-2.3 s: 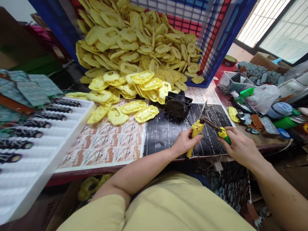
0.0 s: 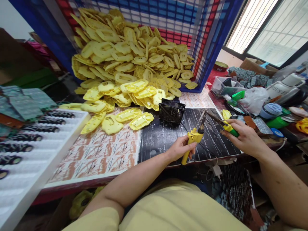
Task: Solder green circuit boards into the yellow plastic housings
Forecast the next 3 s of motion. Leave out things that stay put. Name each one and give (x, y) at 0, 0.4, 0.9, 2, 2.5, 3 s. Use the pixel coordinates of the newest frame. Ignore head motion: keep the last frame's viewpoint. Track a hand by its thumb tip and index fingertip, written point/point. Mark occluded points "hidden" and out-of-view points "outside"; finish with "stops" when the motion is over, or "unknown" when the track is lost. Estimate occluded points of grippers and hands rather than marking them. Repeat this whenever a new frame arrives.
pliers with green and yellow handles: (225, 125) (224, 125) (226, 125) (228, 126) (223, 130) (218, 133)

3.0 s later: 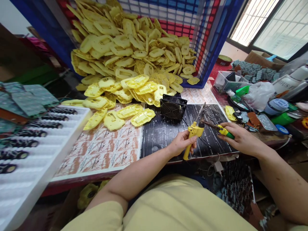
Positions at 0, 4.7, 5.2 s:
left hand: (201, 137)/(194, 139) (6, 131)/(19, 131) (28, 101)/(19, 92)

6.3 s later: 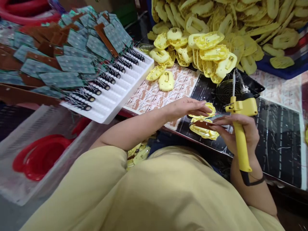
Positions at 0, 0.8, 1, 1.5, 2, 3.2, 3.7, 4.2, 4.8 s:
yellow soldering gun: (243, 107) (229, 124) (228, 121) (242, 145) (235, 144) hidden (236, 144) (237, 132) (222, 112)
yellow plastic housing: (204, 130) (203, 127) (200, 125) stops
green circuit board with brown back: (202, 124) (175, 122) hidden hidden hidden hidden hidden hidden hidden
left hand: (214, 111)/(211, 115) (195, 113)/(195, 114) (193, 117)/(196, 119) (194, 120)/(194, 122) (194, 121)/(194, 123) (193, 121)/(193, 124) (193, 121)/(193, 124) (197, 121)/(196, 123) (199, 122)/(198, 124)
right hand: (210, 127)/(224, 119) (205, 136)/(212, 128) (203, 134)/(210, 125) (247, 149)/(257, 141) (238, 149)/(244, 153) unknown

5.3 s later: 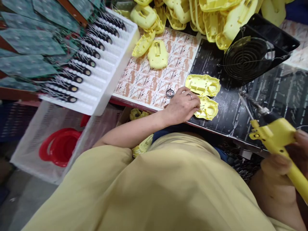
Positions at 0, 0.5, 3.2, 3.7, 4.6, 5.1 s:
yellow soldering gun: (275, 135) (230, 134) hidden (270, 92) (255, 103) (230, 81)
yellow plastic housing: (203, 85) (203, 85) (203, 85) (203, 85) (203, 85) (209, 91)
green circuit board with brown back: hidden hidden outside (194, 63) (191, 108) (176, 97)
left hand: (197, 106)/(197, 109) (197, 105)/(196, 109) outside (184, 56)/(187, 53) (212, 72)/(211, 79) (199, 87)/(203, 89)
right hand: (257, 152)/(289, 137) (225, 143)/(233, 145) unknown

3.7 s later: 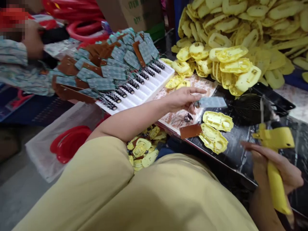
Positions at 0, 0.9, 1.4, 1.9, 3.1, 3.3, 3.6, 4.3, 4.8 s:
yellow soldering gun: (275, 138) (263, 144) (240, 120) (271, 155) (248, 147) (254, 147) (246, 148) (253, 149) (258, 150)
yellow plastic housing: (218, 121) (218, 121) (221, 124) stops
green circuit board with brown back: (212, 102) (206, 135) (191, 122) hidden hidden hidden hidden hidden hidden
left hand: (206, 97)/(208, 95) (227, 112)/(226, 117) (213, 118)/(216, 121) (215, 119)/(218, 122) (216, 119)/(217, 122) (215, 119)/(217, 122) (214, 119)/(216, 122) (215, 119)/(216, 122) (217, 119)/(217, 121)
right hand: (245, 146)/(245, 146) (229, 151)/(235, 152) (231, 133)/(224, 127) (270, 167)/(293, 157) (242, 153)/(251, 159) (248, 155)/(261, 152) (242, 155)/(250, 157) (246, 156)/(259, 152) (262, 154)/(272, 154)

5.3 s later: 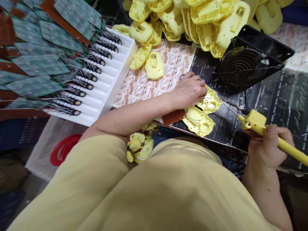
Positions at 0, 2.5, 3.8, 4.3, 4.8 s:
yellow soldering gun: (254, 122) (243, 124) (262, 136) (266, 132) (271, 125)
yellow plastic housing: (198, 121) (198, 121) (191, 115) hidden hidden
yellow plastic housing: (209, 99) (209, 100) (203, 96) hidden hidden
yellow plastic housing: (154, 65) (154, 65) (154, 65) (154, 65) (193, 100)
yellow plastic housing: (141, 56) (141, 56) (141, 56) (141, 56) (178, 87)
left hand: (203, 95)/(201, 99) (199, 98)/(199, 101) (176, 105)/(192, 96) (137, 109)/(141, 81) (187, 113)/(188, 97)
right hand: (265, 128)/(264, 133) (237, 133)/(254, 128) (253, 146)/(277, 145) unknown

